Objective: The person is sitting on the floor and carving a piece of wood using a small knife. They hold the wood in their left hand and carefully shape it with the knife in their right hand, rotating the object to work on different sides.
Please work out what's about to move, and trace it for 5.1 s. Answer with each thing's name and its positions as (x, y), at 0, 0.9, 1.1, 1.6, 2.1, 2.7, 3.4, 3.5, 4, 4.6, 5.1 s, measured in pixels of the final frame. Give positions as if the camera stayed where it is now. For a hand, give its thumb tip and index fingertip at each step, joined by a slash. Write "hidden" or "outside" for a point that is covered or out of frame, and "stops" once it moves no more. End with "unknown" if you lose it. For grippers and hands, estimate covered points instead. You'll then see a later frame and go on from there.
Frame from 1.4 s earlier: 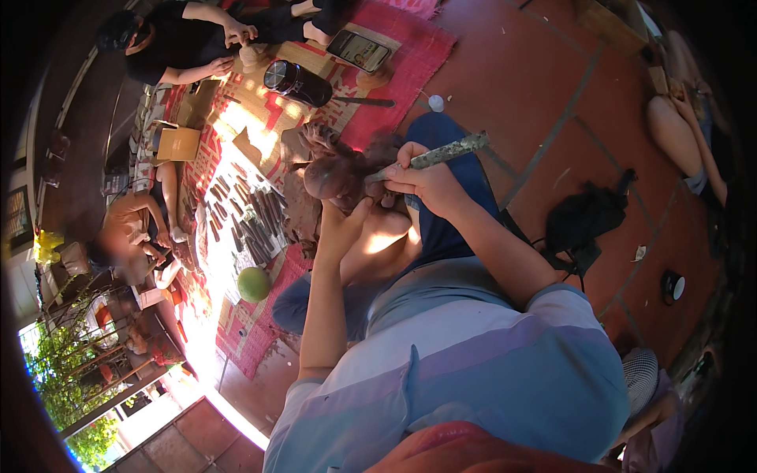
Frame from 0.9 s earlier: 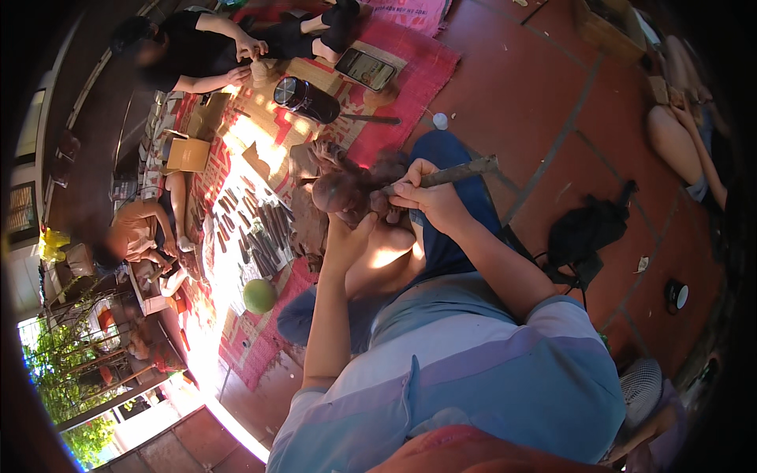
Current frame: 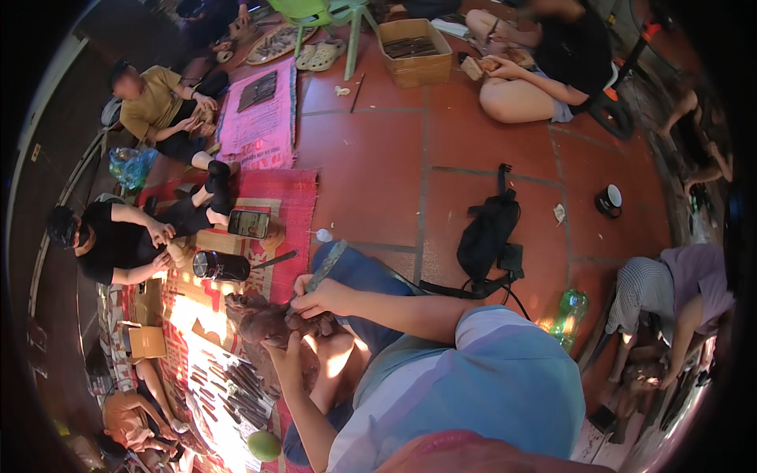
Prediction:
long metal carving knife: (321, 272) (310, 277) (314, 272) (320, 277) (318, 280) (319, 281) (312, 276) (310, 278) (309, 274) (322, 266) (383, 269)
left hand: (296, 334)/(261, 324) (219, 304)/(202, 290) (220, 291)/(208, 277) (223, 291)/(234, 284) (222, 293)/(235, 289) (226, 290)/(239, 288) (220, 291)/(242, 286) (220, 291)/(242, 287) (223, 292)/(244, 289) (219, 300)/(217, 287) (344, 371)/(317, 359)
right hand: (297, 303)/(306, 295) (292, 312)/(294, 299) (293, 311)/(296, 299) (298, 308)/(304, 299) (295, 313)/(300, 304) (299, 309)/(302, 299) (298, 300)/(300, 291) (297, 301)/(298, 291) (298, 300)/(300, 290) (308, 296)/(308, 286) (360, 290)/(360, 285)

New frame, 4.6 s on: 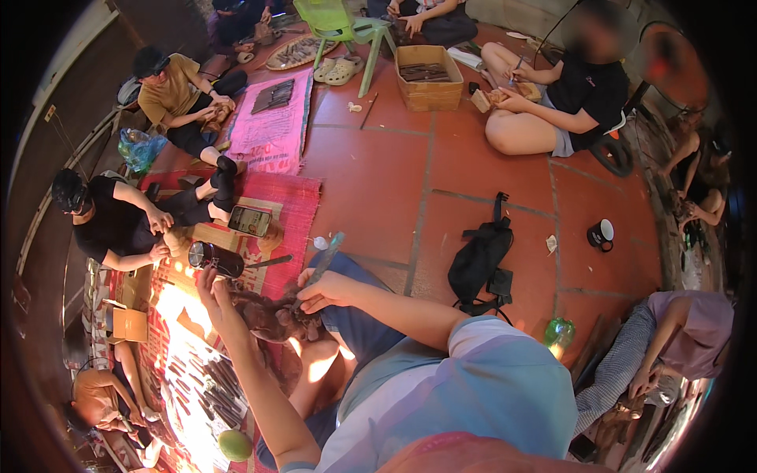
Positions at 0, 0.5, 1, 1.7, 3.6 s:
long metal carving knife: (319, 267) (377, 279) (362, 278) (320, 280) (303, 289)
left hand: (216, 283)/(215, 271) (325, 376)/(300, 361) (301, 358)/(286, 354) (225, 324)/(231, 301) (233, 320)/(238, 299)
right hand: (302, 295)/(303, 285) (352, 297)/(353, 292) (338, 296)/(339, 291) (298, 302)/(301, 294) (294, 294)/(296, 289)

